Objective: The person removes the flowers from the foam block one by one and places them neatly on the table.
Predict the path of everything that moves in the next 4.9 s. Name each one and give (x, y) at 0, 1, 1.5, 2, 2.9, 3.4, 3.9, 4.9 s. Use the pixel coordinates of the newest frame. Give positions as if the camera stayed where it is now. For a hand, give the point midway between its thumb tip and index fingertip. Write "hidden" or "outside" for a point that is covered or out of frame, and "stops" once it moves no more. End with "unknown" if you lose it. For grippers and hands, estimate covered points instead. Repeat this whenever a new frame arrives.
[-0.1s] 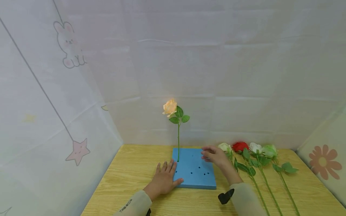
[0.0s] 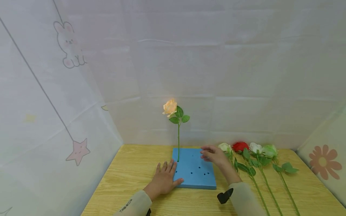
peach rose with green stem: (179, 126) (179, 126) (179, 126) (179, 126) (178, 126) (179, 127) (179, 123) (186, 124)
right hand: (197, 150) (188, 144) (183, 142) (178, 142) (172, 143) (171, 144) (171, 140) (180, 142)

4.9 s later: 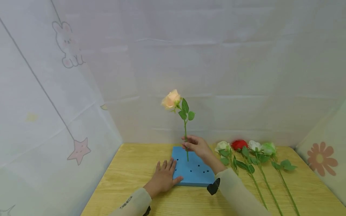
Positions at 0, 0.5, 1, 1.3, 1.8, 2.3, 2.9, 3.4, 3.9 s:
peach rose with green stem: (185, 122) (190, 125) (199, 129) (205, 130) (216, 133) (228, 135) (237, 141) (247, 144) (254, 146)
right hand: (179, 141) (185, 144) (193, 147) (199, 148) (211, 152) (223, 154) (233, 160) (242, 163) (251, 166)

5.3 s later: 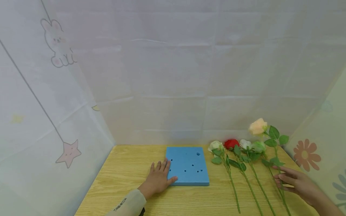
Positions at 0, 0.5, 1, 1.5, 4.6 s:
peach rose with green stem: (275, 149) (280, 151) (286, 152) (291, 157) (287, 166)
right hand: (273, 171) (281, 173) (286, 172) (287, 172) (280, 172)

